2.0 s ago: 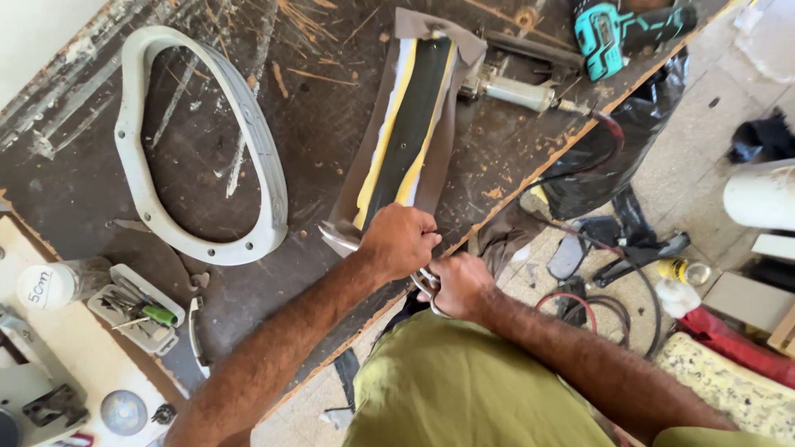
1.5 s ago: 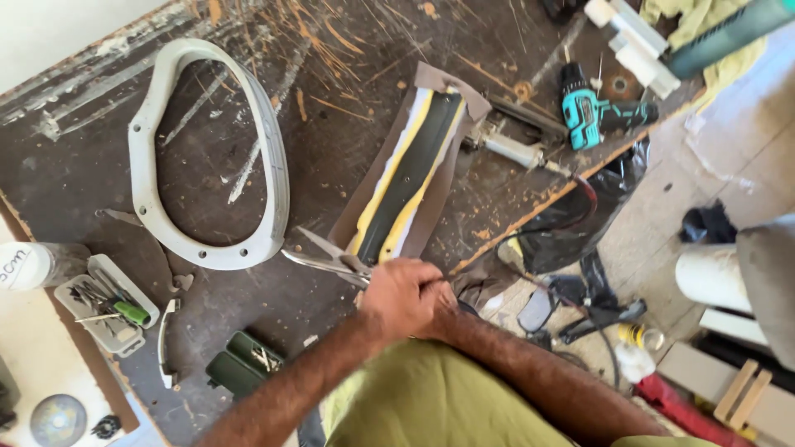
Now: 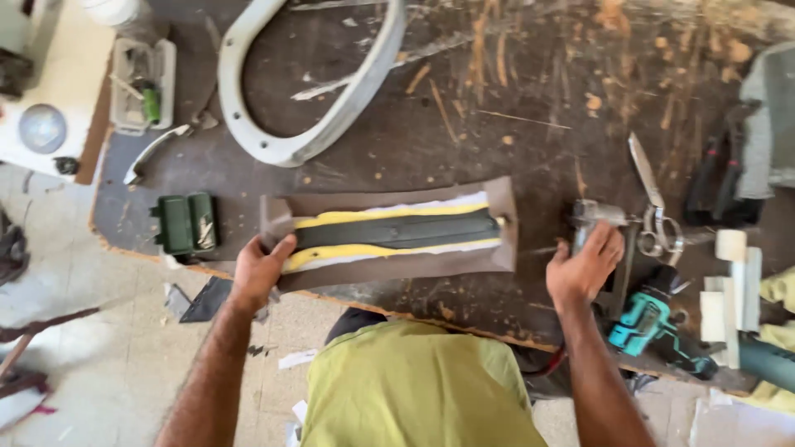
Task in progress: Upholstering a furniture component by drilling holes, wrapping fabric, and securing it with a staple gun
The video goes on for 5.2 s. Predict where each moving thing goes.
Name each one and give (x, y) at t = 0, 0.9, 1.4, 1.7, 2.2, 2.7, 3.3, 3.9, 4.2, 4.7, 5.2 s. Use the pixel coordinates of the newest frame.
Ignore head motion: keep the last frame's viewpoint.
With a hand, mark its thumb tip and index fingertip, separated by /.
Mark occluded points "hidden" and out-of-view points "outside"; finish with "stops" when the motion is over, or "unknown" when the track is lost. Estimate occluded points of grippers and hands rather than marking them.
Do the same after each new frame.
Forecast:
foam-padded panel with brown fabric: (393, 232) (393, 230) (394, 230) (394, 231) (394, 229) (397, 227) (399, 231) (409, 230) (411, 228) (400, 230) (395, 224)
pneumatic staple gun: (596, 242) (588, 243) (588, 243) (588, 243) (588, 243) (588, 243) (600, 268) (409, 272) (406, 265) (497, 307) (527, 270)
left hand: (292, 237)/(282, 241) (388, 276)/(391, 267) (385, 267)/(385, 266) (389, 261)/(387, 259) (389, 253)/(386, 252) (399, 240)/(383, 235) (399, 241)/(385, 237) (403, 239)/(394, 235) (401, 236)/(395, 234) (397, 236)/(388, 235) (394, 235)/(381, 234)
right hand: (555, 242)/(599, 222) (404, 271)/(406, 268) (400, 235)/(407, 225) (398, 238)/(406, 230) (402, 231)/(406, 231) (424, 226)/(424, 225) (573, 277)/(596, 266) (399, 289)/(399, 309) (398, 290)/(398, 302) (483, 329)/(510, 301) (437, 247)/(445, 228)

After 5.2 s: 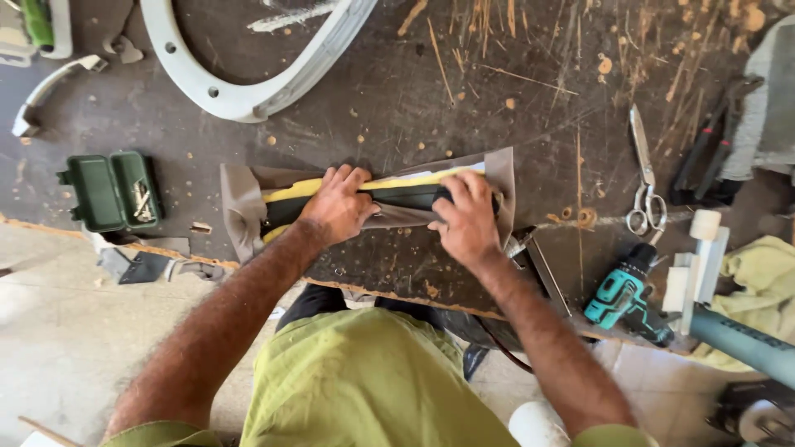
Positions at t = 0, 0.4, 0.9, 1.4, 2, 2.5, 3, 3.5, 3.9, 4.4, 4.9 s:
foam-padded panel with brown fabric: (379, 199) (378, 198) (370, 199) (373, 196) (380, 196) (381, 196) (368, 199) (349, 201) stops
pneumatic staple gun: (527, 258) (527, 258) (527, 258) (503, 276) (447, 253) (430, 253) (526, 274) (551, 252) (551, 252) (539, 259) (480, 281)
left hand: (378, 211)/(362, 208) (379, 211)/(362, 207) (428, 219)/(423, 195) (431, 213)/(419, 196) (437, 210)/(423, 197) (439, 208)/(425, 195) (431, 209)/(416, 194) (420, 224)/(407, 204) (465, 233)/(455, 216) (468, 222)/(449, 216) (461, 218)/(449, 204)
right hand: (427, 226)/(437, 206) (423, 210)/(440, 204) (427, 207)/(439, 201) (480, 301)/(513, 268) (430, 278)/(433, 285) (414, 283)/(413, 272) (503, 297)/(539, 269) (461, 232)/(464, 222) (463, 215)/(470, 216) (511, 284)/(557, 255) (462, 304)/(464, 313)

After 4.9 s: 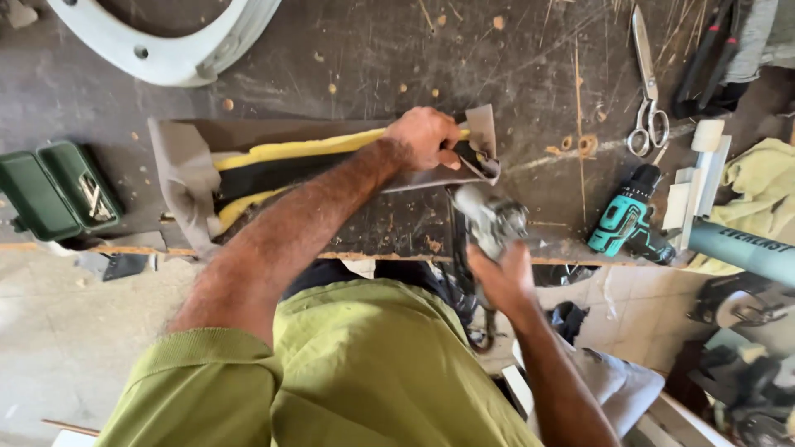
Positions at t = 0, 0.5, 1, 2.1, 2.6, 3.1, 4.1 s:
pneumatic staple gun: (487, 230) (462, 222) (478, 243) (562, 187) (551, 189) (496, 219) (538, 197)
left hand: (457, 164)/(442, 150) (462, 166)/(447, 151) (458, 166)/(443, 151) (476, 173)/(452, 154) (462, 164)/(449, 157) stops
right hand: (470, 256)/(473, 264) (450, 246)/(451, 251) (457, 269)/(474, 271) (460, 161)/(467, 154) (524, 206)/(570, 178) (481, 248)/(482, 262) (505, 195)/(517, 171)

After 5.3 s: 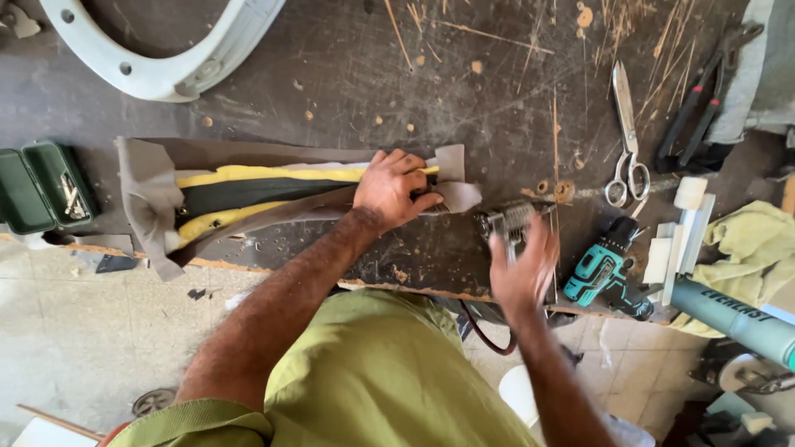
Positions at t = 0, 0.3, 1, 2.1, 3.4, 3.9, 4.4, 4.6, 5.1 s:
foam-padded panel with brown fabric: (296, 190) (296, 192) (305, 187) (282, 148) (304, 84) (301, 80) (306, 82) (302, 77) (313, 85)
pneumatic staple gun: (517, 233) (519, 250) (474, 247) (498, 232) (498, 232) (498, 232) (461, 278) (394, 277) (381, 268)
left hand: (440, 197)/(420, 186) (438, 197)/(420, 188) (443, 196)/(426, 184) (430, 224)/(415, 204) (371, 205)/(382, 175) (389, 217)/(386, 174) (393, 211)/(389, 180) (394, 210)/(389, 180) (398, 204)/(392, 179)
right hand: (493, 231)/(527, 208) (492, 285)/(515, 256) (453, 270)/(459, 267) (424, 256)/(429, 209) (380, 218)/(388, 220) (432, 215)/(441, 208) (435, 291)/(440, 327) (375, 294)/(379, 330) (367, 279)/(369, 312)

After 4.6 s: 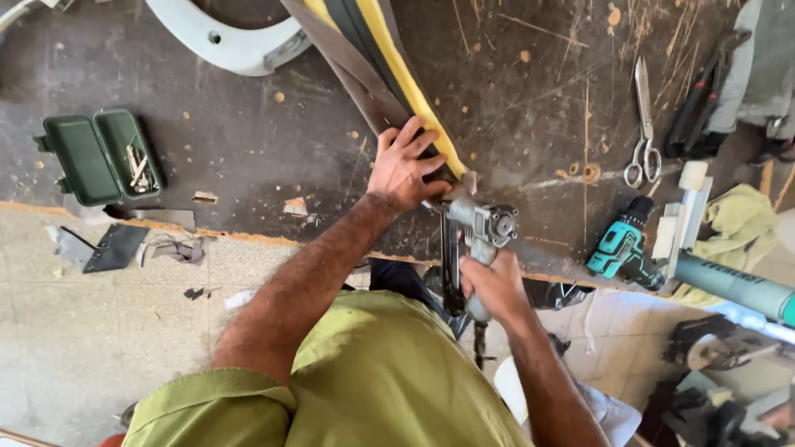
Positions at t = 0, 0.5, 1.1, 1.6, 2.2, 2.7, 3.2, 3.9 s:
foam-padded panel with brown fabric: (370, 60) (378, 69) (373, 66) (368, 61) (369, 65) (367, 63) (374, 68) (382, 75)
pneumatic staple gun: (477, 242) (456, 237) (543, 206) (543, 206) (543, 206) (543, 206) (543, 206) (487, 242)
left hand: (450, 188)/(447, 160) (454, 182)/(448, 159) (448, 182)/(449, 158) (435, 189)/(452, 149) (431, 190)/(452, 149) (447, 208)/(452, 152) (453, 195)/(451, 160) (454, 196)/(445, 193)
right hand: (456, 260)/(462, 293) (438, 250)/(443, 280) (488, 226)/(511, 204) (436, 217)/(451, 193) (433, 220)/(441, 204) (438, 190)/(454, 196) (511, 210)/(546, 188) (476, 261)/(478, 278)

